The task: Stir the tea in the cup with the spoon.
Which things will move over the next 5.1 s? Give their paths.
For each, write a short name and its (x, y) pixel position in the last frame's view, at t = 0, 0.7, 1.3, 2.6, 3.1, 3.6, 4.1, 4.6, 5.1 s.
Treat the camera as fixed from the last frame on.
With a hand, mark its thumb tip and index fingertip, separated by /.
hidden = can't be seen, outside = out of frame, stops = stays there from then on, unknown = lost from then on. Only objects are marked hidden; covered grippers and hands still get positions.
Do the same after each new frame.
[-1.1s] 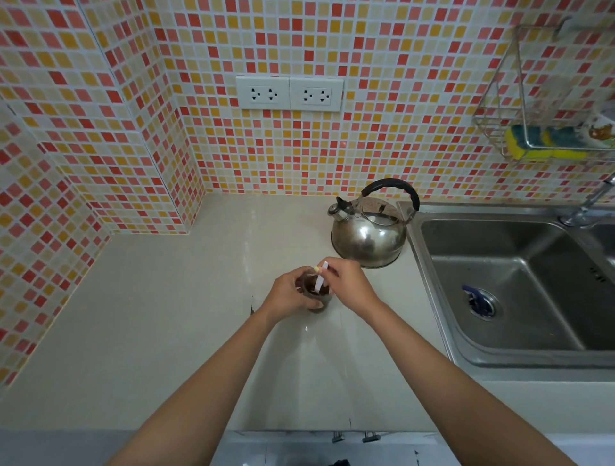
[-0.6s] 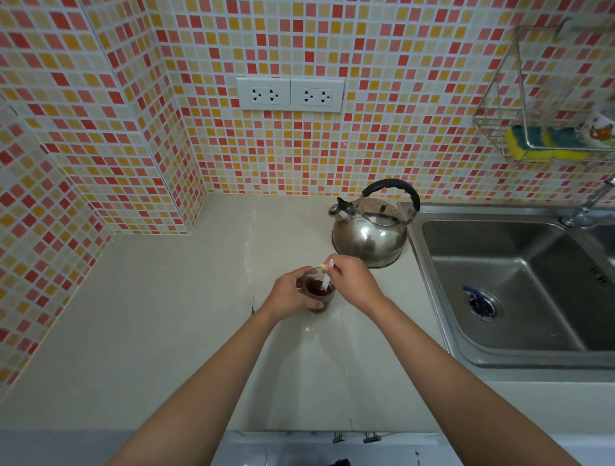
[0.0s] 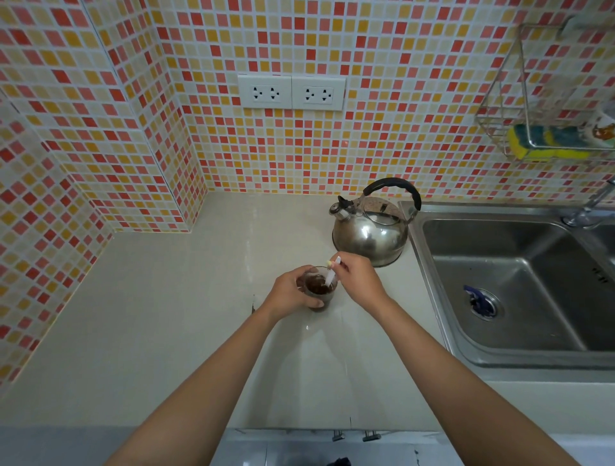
right hand: (332, 263)/(333, 274) (333, 263)/(331, 272) (326, 267)/(327, 279) (327, 263)/(328, 276) (338, 263)/(336, 272) (336, 266)/(331, 273) (330, 268)/(327, 275) (339, 267)/(339, 290) (334, 261)/(337, 282)

